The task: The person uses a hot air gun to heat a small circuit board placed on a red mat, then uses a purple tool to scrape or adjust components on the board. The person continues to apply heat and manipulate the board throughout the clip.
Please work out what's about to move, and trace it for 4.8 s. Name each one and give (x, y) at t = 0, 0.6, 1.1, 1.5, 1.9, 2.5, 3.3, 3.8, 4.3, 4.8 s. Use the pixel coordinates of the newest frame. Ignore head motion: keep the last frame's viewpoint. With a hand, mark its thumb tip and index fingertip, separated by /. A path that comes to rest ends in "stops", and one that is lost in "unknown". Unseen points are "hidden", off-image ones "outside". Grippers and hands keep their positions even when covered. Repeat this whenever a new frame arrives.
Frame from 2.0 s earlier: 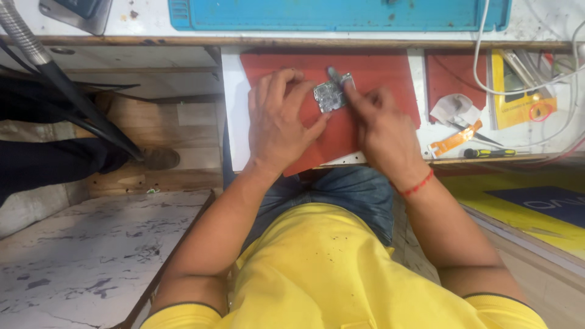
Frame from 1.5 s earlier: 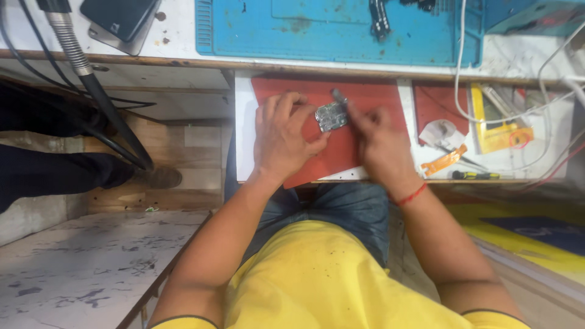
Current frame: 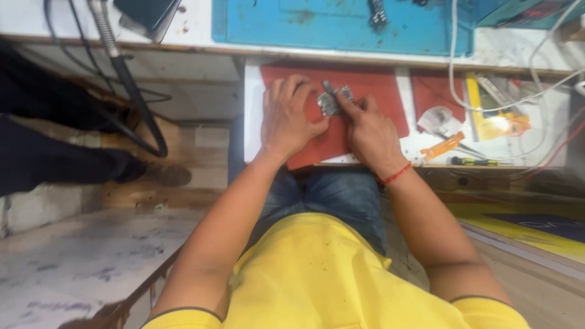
purple cleaning brush: (337, 96) (344, 114) (349, 102) (339, 111) (334, 116) (343, 102) (343, 106) (342, 108) (346, 111) (347, 113)
small circuit board: (334, 101) (337, 103) (332, 96) (338, 100) (333, 104) (327, 105) (325, 113) stops
left hand: (326, 123)/(317, 94) (326, 121)/(319, 100) (328, 124)/(317, 98) (329, 123)/(316, 96) (326, 127)/(310, 96) (322, 126)/(311, 100) (322, 129)/(308, 102) (321, 132)/(307, 108) (326, 130)/(311, 106) (324, 128)/(311, 102)
right hand: (354, 124)/(339, 99) (362, 138)/(347, 113) (367, 132)/(352, 105) (360, 129)/(341, 107) (362, 138)/(340, 110) (358, 132)/(342, 101) (353, 127)/(347, 106) (353, 133)/(345, 113) (355, 130)/(351, 112) (353, 128)/(351, 111)

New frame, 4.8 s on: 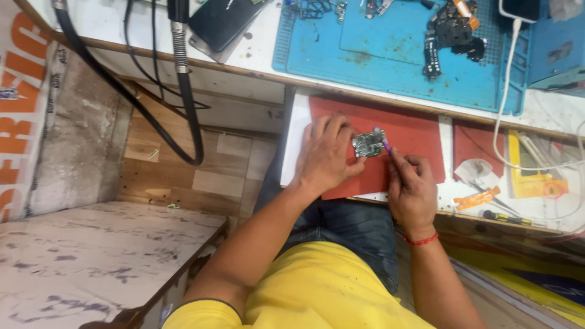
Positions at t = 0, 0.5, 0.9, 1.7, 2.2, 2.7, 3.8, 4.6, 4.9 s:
purple cleaning brush: (387, 147) (386, 145) (385, 145) (391, 148) (401, 160) (380, 146) (383, 133) (368, 151) (367, 150)
small circuit board: (369, 143) (372, 141) (372, 140) (374, 141) (380, 155) (365, 149) (367, 140) (367, 140) (371, 137)
left hand: (362, 159)/(354, 131) (364, 158)/(356, 133) (364, 158)/(356, 132) (367, 161)/(354, 132) (373, 174)/(363, 143) (357, 166)/(347, 142) (356, 157)/(348, 133) stops
right hand: (391, 163)/(392, 147) (391, 165)/(392, 149) (390, 164)/(390, 147) (393, 161)/(393, 148) (400, 179)/(399, 169) (390, 180)/(377, 150) (395, 170)/(385, 138) (392, 171)/(376, 143) (395, 174)/(374, 149)

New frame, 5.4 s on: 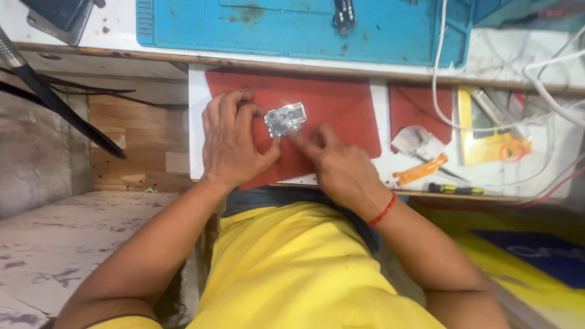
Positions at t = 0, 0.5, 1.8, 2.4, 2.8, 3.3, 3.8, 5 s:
purple cleaning brush: (292, 133) (293, 131) (300, 118) (287, 122) (290, 146) (283, 136) stops
small circuit board: (285, 120) (297, 115) (290, 121) (282, 127) (285, 126) (291, 118) stops
left hand: (275, 143)/(260, 115) (282, 138)/(271, 106) (279, 143)/(265, 110) (270, 152)/(253, 126) (273, 151)/(252, 117) (275, 147)/(256, 113) (281, 145)/(263, 116) (275, 147)/(262, 121)
right hand: (328, 157)/(300, 126) (319, 157)/(299, 125) (326, 151)/(299, 120) (321, 154)/(291, 132) (318, 161)/(285, 133) (318, 153)/(290, 130) stops

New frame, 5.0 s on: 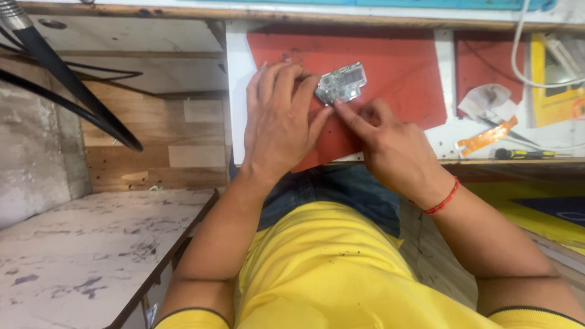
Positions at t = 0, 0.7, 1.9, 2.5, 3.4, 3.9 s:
purple cleaning brush: (335, 101) (343, 90) (359, 89) (364, 72) (349, 88) (411, 67)
black hot air gun: (9, 11) (9, 11) (9, 11) (9, 11) (9, 11) outside
small circuit board: (341, 84) (344, 78) (338, 92) (338, 93) (344, 90) (332, 96)
left hand: (328, 114)/(314, 81) (326, 109)/(313, 74) (328, 117)/(314, 78) (329, 119)/(314, 85) (332, 124)/(316, 90) outside
right hand: (378, 127)/(347, 93) (385, 118)/(358, 89) (378, 134)/(353, 94) (381, 122)/(358, 89) (385, 133)/(357, 97) (426, 97)/(440, 65)

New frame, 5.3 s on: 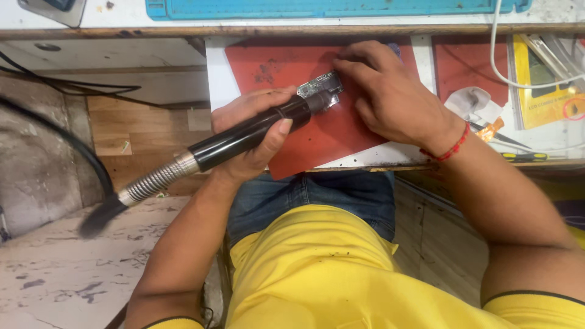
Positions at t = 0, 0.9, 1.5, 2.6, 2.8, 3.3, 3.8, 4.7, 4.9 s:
black hot air gun: (245, 135) (245, 126) (244, 148) (245, 148) (250, 145) (248, 141) (249, 140) (253, 141) (255, 145)
left hand: (289, 123)/(286, 95) (280, 118)/(274, 89) (281, 131)/(270, 105) (285, 131)/(275, 106) (288, 127)/(277, 104) (286, 124)/(274, 100) (287, 120)/(272, 97) (292, 124)/(275, 99) (300, 134)/(287, 108)
right hand: (365, 100)/(339, 61) (346, 86)/(331, 52) (345, 89)/(331, 59) (344, 90)/(328, 63) (347, 88)/(332, 62) (345, 85)/(331, 53) stops

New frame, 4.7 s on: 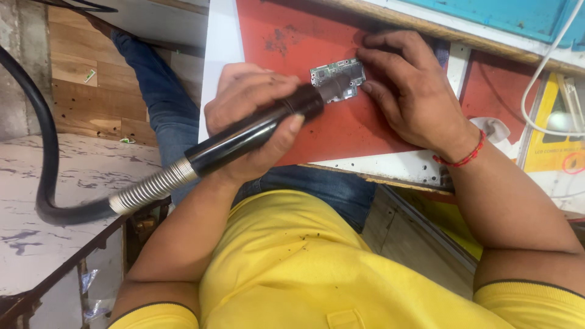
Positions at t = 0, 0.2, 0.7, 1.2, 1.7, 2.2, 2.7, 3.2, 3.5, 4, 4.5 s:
black hot air gun: (254, 131) (256, 136) (248, 134) (246, 127) (248, 124) (245, 123) (255, 139) (254, 141) (249, 135) (239, 128) (243, 139)
left hand: (299, 119)/(287, 86) (305, 132)/(298, 99) (291, 119)/(285, 86) (292, 112)/(282, 79) (292, 101)/(280, 72) (288, 106)/(280, 78) (304, 126)/(298, 94) (301, 133)/(291, 101) (294, 121)/(283, 89) (283, 109)/(274, 82) (290, 129)/(289, 105)
right hand: (364, 85)/(358, 50) (366, 88)/(359, 51) (366, 90)/(361, 55) (367, 91)/(362, 56) (369, 91)/(363, 58) (370, 94)/(363, 63) (366, 84)/(359, 49) (365, 92)/(360, 60) stops

